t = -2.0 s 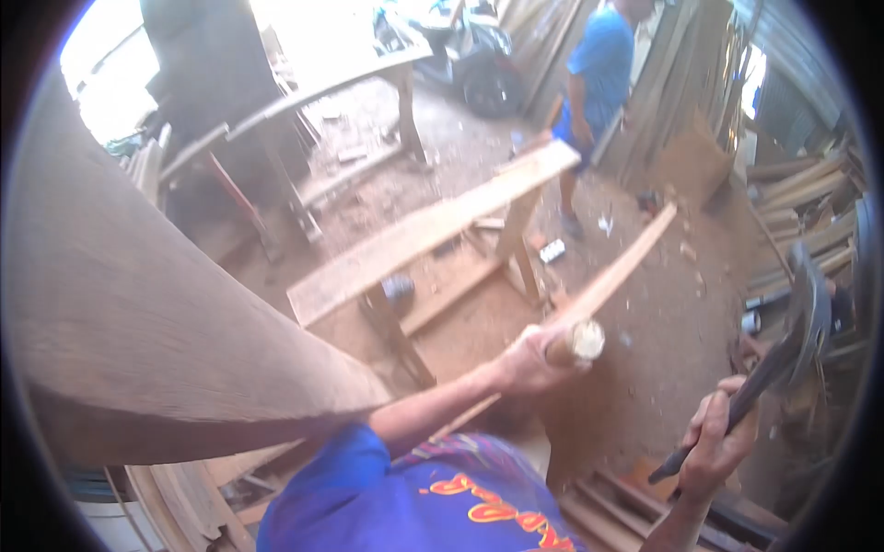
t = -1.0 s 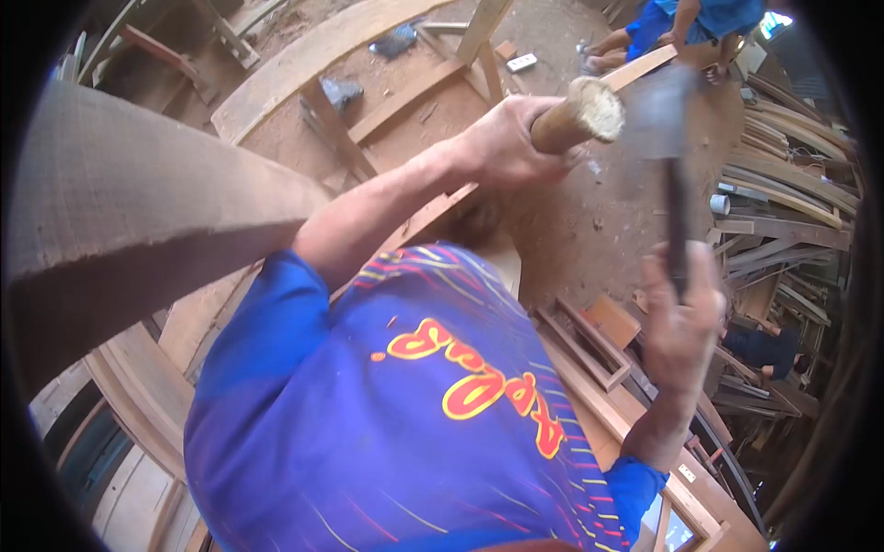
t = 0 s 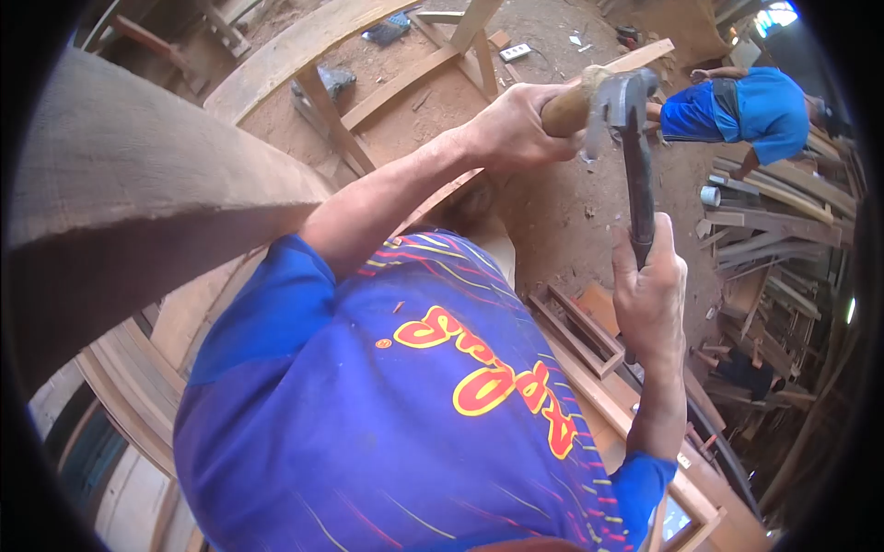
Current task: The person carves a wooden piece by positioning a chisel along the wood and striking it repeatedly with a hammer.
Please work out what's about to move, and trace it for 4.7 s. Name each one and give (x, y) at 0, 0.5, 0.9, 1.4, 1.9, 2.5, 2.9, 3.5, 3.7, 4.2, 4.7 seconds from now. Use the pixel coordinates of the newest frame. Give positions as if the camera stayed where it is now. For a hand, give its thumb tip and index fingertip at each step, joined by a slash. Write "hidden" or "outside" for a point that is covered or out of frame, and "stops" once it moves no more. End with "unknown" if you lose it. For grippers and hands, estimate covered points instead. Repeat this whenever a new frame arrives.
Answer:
wooden-handled chisel: (564, 113) (565, 114) (560, 114) (555, 113) (550, 114) (549, 117) (548, 120) (580, 79) (580, 89) (593, 90) (610, 90)
black-handled claw hammer: (639, 193) (707, 277) (798, 325) (745, 324) (753, 211) (737, 304) (623, 184) (627, 72) (631, 75) (641, 85) (656, 81)
left hand: (582, 148)/(584, 129) (582, 141)/(581, 121) (581, 144)/(577, 125) (577, 142)/(568, 127) (573, 140)/(565, 123) (571, 144)/(568, 125) (573, 141)/(571, 118) (589, 101)/(593, 95) (583, 115)/(593, 103) (599, 109)/(604, 100) (607, 111)/(610, 115)
right hand: (704, 259)/(699, 268) (678, 242)/(675, 234) unknown

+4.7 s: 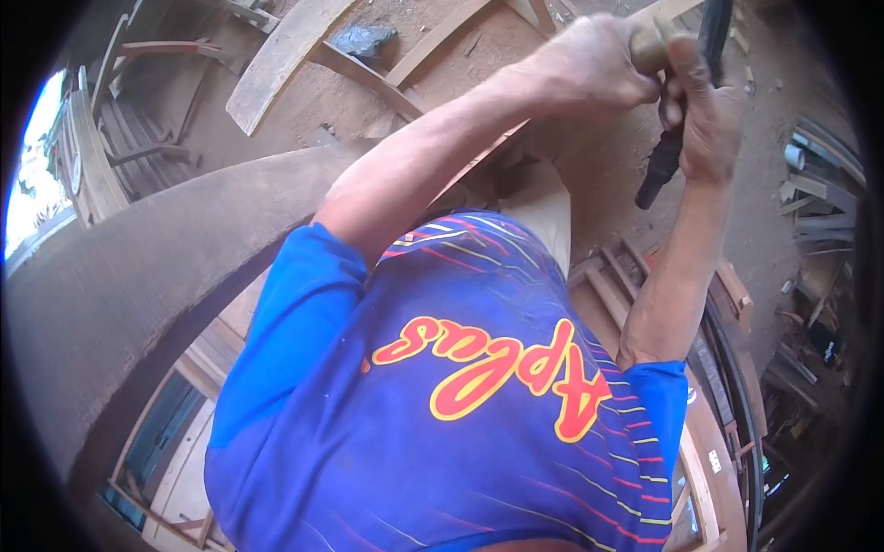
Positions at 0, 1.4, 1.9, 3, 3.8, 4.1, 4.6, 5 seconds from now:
wooden-handled chisel: (646, 51) (484, 45) (471, 165) (522, 110) (575, 123) (604, 118) (617, 165) (609, 162)
black-handled claw hammer: (711, 41) (692, 202) (667, 240) (640, 274) (674, 264) (653, 281) (673, 293) (732, 391)
left hand: (646, 81)/(652, 84) outside (625, 46)/(606, 53) (627, 115)/(614, 108) (635, 143)/(634, 87) (608, 164)/(628, 110) (634, 216)/(687, 139) (619, 210)/(670, 164)
right hand: (681, 37)/(665, 51) (684, 198)/(668, 198) (658, 238)/(642, 234) (634, 272)/(617, 269) (650, 273)/(636, 262) (627, 319)/(655, 306) (619, 324)/(643, 315) (691, 395)/(696, 359)

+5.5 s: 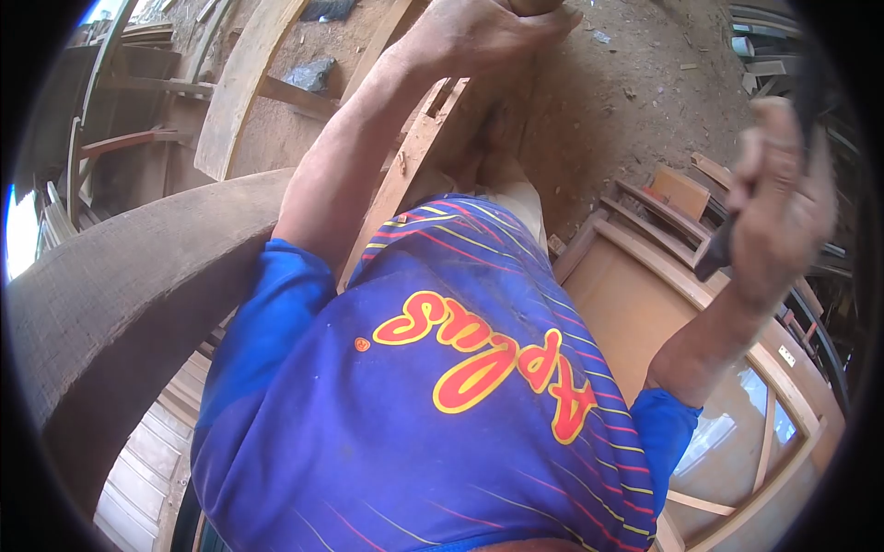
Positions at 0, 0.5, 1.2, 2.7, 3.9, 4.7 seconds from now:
wooden-handled chisel: (533, 6) (501, 8) (492, 6) outside outside outside
black-handled claw hammer: (804, 117) (807, 103) (730, 115) (620, 27) (651, 80) (758, 48)
left hand: (579, 12)/outside (549, 15)/outside (534, 16)/outside (528, 11)/outside outside (494, 10)/outside
right hand: (765, 113)/(755, 105) (757, 106)/(743, 81) (704, 119)/(717, 87) (660, 61)/(672, 49) (643, 83)/(645, 112) (702, 59)/(685, 48)

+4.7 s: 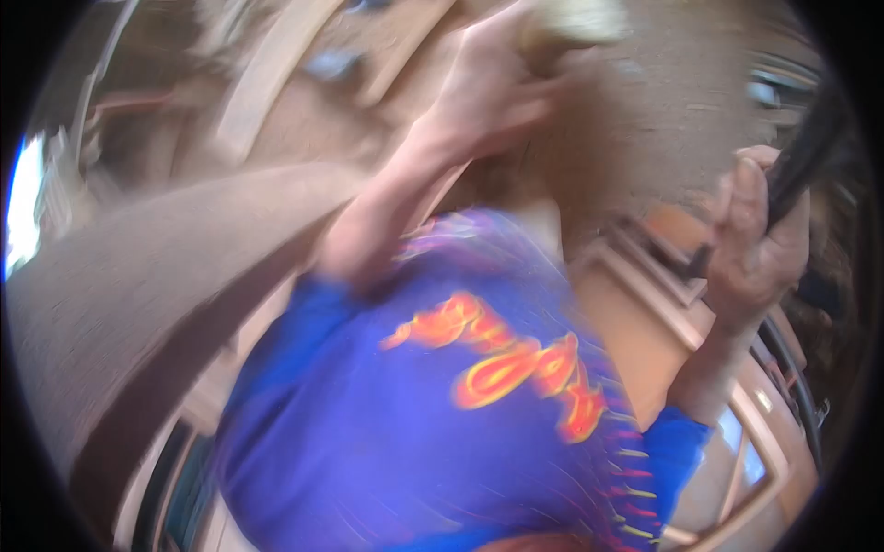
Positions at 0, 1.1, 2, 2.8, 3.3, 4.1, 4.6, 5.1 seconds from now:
wooden-handled chisel: (550, 39) outside (563, 12) outside outside outside outside (604, 1)
black-handled claw hammer: (794, 172) (722, 173) (810, 84) (731, 116) (716, 141) (798, 158) (719, 131) (843, 329)
left hand: (576, 61)/(562, 36) outside (590, 36)/(579, 9) outside outside outside (631, 19)/outside (644, 39)/(626, 7)
right hand: (748, 169)/(735, 150) (703, 180)/(692, 186) (762, 72)/(747, 83) (717, 119)/(709, 145) (704, 146)/(698, 171) (774, 176)/(759, 162) (701, 196)/(713, 194) unknown

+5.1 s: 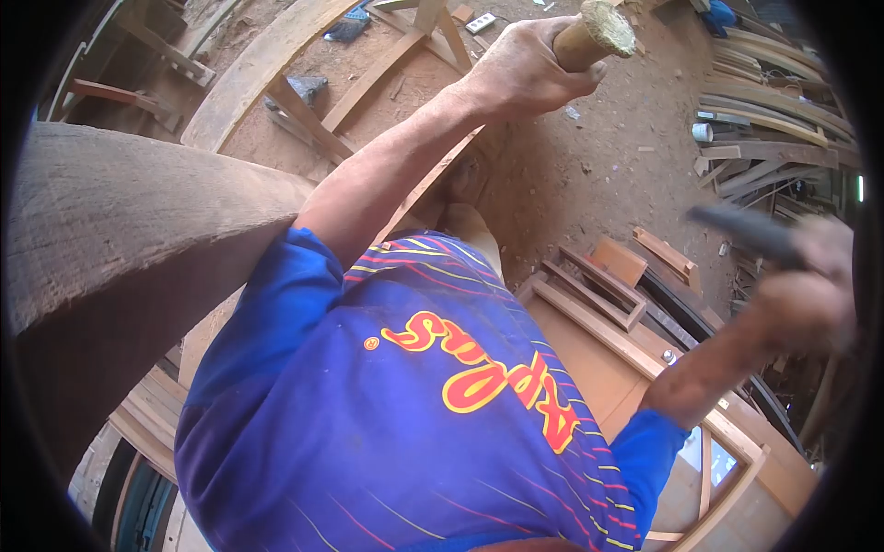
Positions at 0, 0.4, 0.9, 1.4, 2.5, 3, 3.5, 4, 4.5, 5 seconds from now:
wooden-handled chisel: (576, 46) (576, 41) (571, 50) (551, 48) (569, 44) (572, 65) (559, 52) (546, 57) (561, 57) (586, 46)
black-handled claw hammer: (787, 248) (816, 305) (809, 179) (679, 144) (648, 152) (775, 308) (700, 156) (626, 145) (685, 204) (650, 174)
left hand: (604, 74)/(592, 50) (602, 63)/(598, 41) (596, 89)/(579, 70) (590, 74)/(569, 67) (595, 73)/(579, 57) (601, 90)/(581, 78) (590, 78)/(566, 66) (585, 78)/(562, 61) (583, 80)/(565, 69) (599, 58)/(608, 47)

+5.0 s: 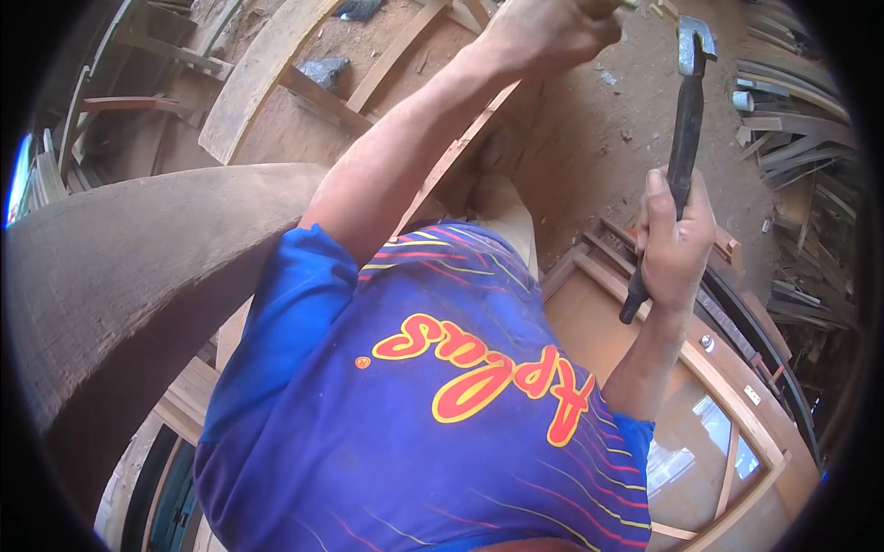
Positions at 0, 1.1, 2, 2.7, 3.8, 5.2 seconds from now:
wooden-handled chisel: (597, 7) outside outside (544, 0) outside hidden
black-handled claw hammer: (682, 159) (649, 214) (657, 67) hidden (841, 225) (644, 153)
left hand: (613, 20)/(623, 6) outside (558, 12)/outside (577, 31)/(563, 5) (582, 25)/(567, 2) outside/(601, 1)
right hand: (654, 175)/(652, 182) (632, 216)/(627, 225) (712, 94)/(723, 87) (793, 120)/(788, 109) unknown

